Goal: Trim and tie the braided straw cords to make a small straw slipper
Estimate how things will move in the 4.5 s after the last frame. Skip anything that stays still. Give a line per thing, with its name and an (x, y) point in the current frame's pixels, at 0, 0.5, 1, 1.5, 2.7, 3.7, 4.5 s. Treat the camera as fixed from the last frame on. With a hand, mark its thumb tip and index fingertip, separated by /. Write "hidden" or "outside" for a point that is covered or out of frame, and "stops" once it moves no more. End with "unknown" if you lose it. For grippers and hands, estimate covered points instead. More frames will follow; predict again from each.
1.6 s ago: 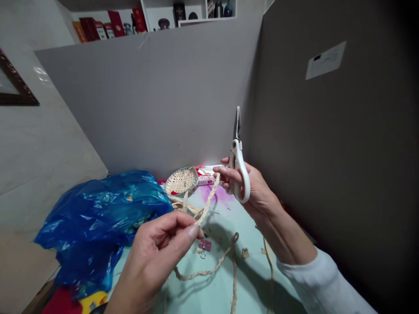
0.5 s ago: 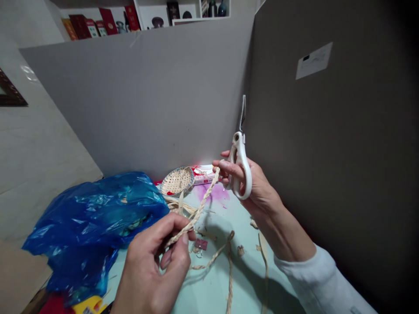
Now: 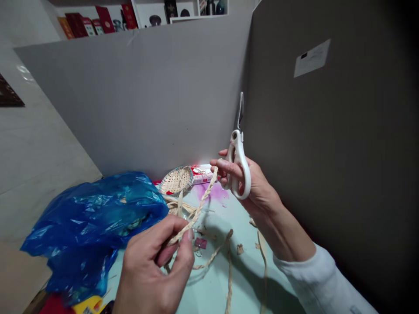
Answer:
white-handled scissors: (237, 145) (240, 145) (213, 162) (198, 192) (198, 191) (222, 157) (233, 152)
braided straw cord: (192, 221) (192, 219) (177, 205) (133, 222) (127, 229) (185, 215) (193, 214)
left hand: (191, 231)/(195, 249) (192, 227)/(199, 235) (174, 207)/(188, 227) (138, 198)/(156, 203) (139, 207)/(144, 210) (179, 219)/(184, 234) (205, 221)/(207, 223)
right hand: (218, 160)/(222, 154) (220, 159)/(226, 153) (202, 180)/(208, 172) (223, 201)/(191, 179) (217, 190)/(192, 175) (205, 166)/(211, 160) (210, 163)/(218, 159)

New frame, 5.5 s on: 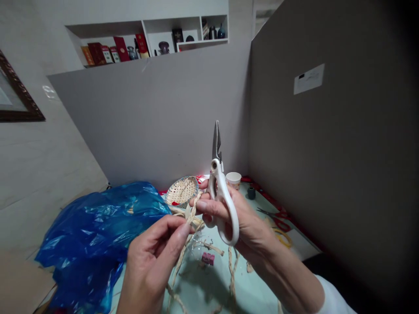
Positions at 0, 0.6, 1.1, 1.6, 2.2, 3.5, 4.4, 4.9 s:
white-handled scissors: (218, 175) (219, 173) (203, 201) (200, 205) (200, 203) (222, 174) (247, 159) (249, 157)
braided straw cord: (191, 218) (189, 221) (159, 209) (155, 211) (151, 214) (191, 219) (198, 223) (196, 218)
left hand: (191, 223)/(194, 231) (189, 221)/(200, 230) (165, 207)/(170, 217) (159, 208)/(161, 209) (152, 214)/(155, 231) (188, 220)/(191, 237) (199, 230)/(198, 244) (190, 227)/(191, 216)
right hand: (196, 204)/(203, 189) (197, 198)/(204, 187) (222, 212)/(198, 193) (229, 211)/(195, 189) (227, 202)/(196, 187) (203, 185)/(209, 178) (221, 177)/(229, 164) (219, 181)/(228, 165)

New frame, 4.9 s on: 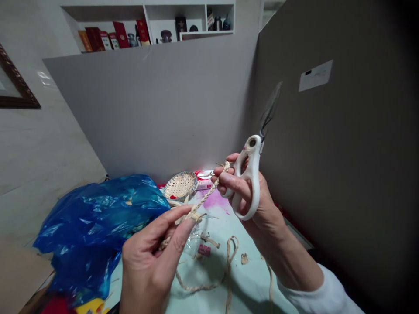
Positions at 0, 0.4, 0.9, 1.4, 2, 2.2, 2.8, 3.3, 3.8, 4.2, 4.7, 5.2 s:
white-handled scissors: (252, 151) (252, 152) (235, 159) (229, 164) (237, 162) (226, 166) (199, 205) (207, 209) (209, 219) (210, 222) (208, 223) (208, 212)
braided straw cord: (196, 209) (194, 205) (191, 207) (186, 204) (178, 204) (175, 210) (138, 200) (140, 207) (141, 220) (146, 222) (141, 224) (148, 216)
left hand: (190, 218)/(191, 208) (189, 217)/(196, 201) (184, 216)/(189, 209) (180, 211)/(180, 202) (168, 214)/(172, 210) (165, 226)/(174, 210) (132, 205)/(136, 203) (133, 208)/(140, 205) (140, 217)/(144, 219) (139, 220)/(141, 220) (134, 228)/(140, 225) (143, 214)/(148, 214)
right hand: (221, 174)/(230, 159) (220, 176)/(229, 160) (208, 181)/(216, 168) (204, 182)/(211, 171) (208, 181)/(216, 167) (199, 187)/(207, 174) (205, 227)/(183, 202) (231, 222)/(193, 196) (234, 232)/(189, 212) (234, 231)/(194, 219) (234, 231)/(198, 220) (214, 219)/(197, 213)

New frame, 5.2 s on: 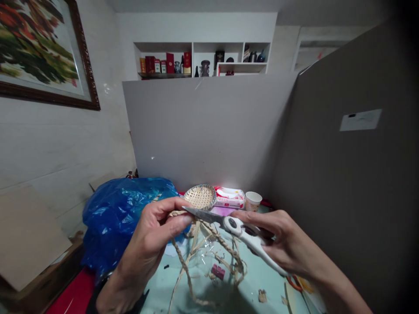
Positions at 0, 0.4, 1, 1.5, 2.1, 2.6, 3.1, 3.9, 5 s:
white-handled scissors: (238, 229) (244, 217) (266, 196) (258, 202) (249, 206) (238, 222) (234, 233) (230, 233) (256, 195)
braided straw cord: (196, 218) (203, 217) (221, 231) (224, 232) (220, 219) (205, 220) (198, 223) (196, 228) (223, 229)
left hand: (193, 215)/(197, 217) (194, 209)/(198, 214) (215, 231)/(217, 238) (216, 233)/(226, 239) (207, 223)/(222, 215) (188, 209)/(203, 209) (179, 206)/(186, 209) (178, 212)/(186, 213) (215, 225)/(214, 236)
right hand: (244, 238)/(228, 227) (234, 261)/(226, 223) (253, 231)/(245, 209) (247, 223)/(242, 216) (239, 245)/(237, 214) (236, 261)/(228, 233) (232, 266)/(225, 236) (228, 248)/(228, 250) (244, 228)/(241, 207)

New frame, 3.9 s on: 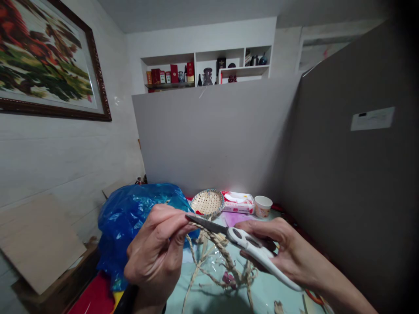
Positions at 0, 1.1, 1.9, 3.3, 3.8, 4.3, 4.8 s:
white-handled scissors: (240, 239) (264, 200) (265, 199) (254, 246) (250, 244) (239, 232) (280, 191)
braided straw cord: (206, 233) (232, 234) (231, 229) (219, 242) (220, 241) (216, 222) (229, 226)
left hand: (188, 218)/(196, 219) (224, 231)/(223, 241) (223, 228)/(224, 227) (204, 227)/(197, 240) (202, 227)/(195, 242) (192, 215)/(209, 211) (226, 227)/(223, 236)
right hand: (239, 254)/(239, 256) (253, 234)/(250, 213) (257, 227)/(256, 212) (258, 283)/(249, 263) (252, 263)/(252, 262) (245, 286)/(237, 244) (266, 208)/(263, 201)

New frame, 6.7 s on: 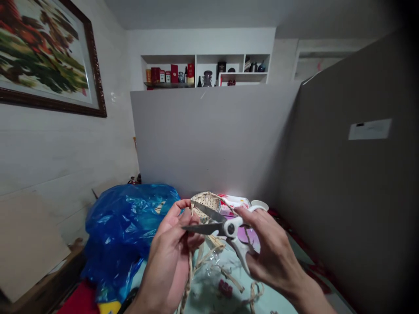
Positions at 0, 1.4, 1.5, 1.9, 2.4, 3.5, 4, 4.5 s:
white-handled scissors: (234, 229) (235, 216) (233, 214) (276, 203) (250, 214) (240, 224) (244, 214) (251, 207)
braided straw cord: (192, 214) (213, 220) (212, 220) (225, 228) (210, 221) (206, 218) (210, 213) (215, 214)
left hand: (198, 211)/(193, 204) (214, 218)/(215, 225) (214, 217)/(213, 225) (224, 229)/(229, 243) (211, 218)/(219, 221) (209, 221)/(216, 247) (210, 219)/(214, 211) (214, 215)/(215, 216)
right hand: (253, 247)/(235, 212) (246, 233)/(233, 211) (239, 230)/(234, 200) (260, 216)/(250, 202) (238, 226)/(236, 215) (259, 234)/(238, 209) (240, 228)/(233, 210) (236, 221)/(235, 205)

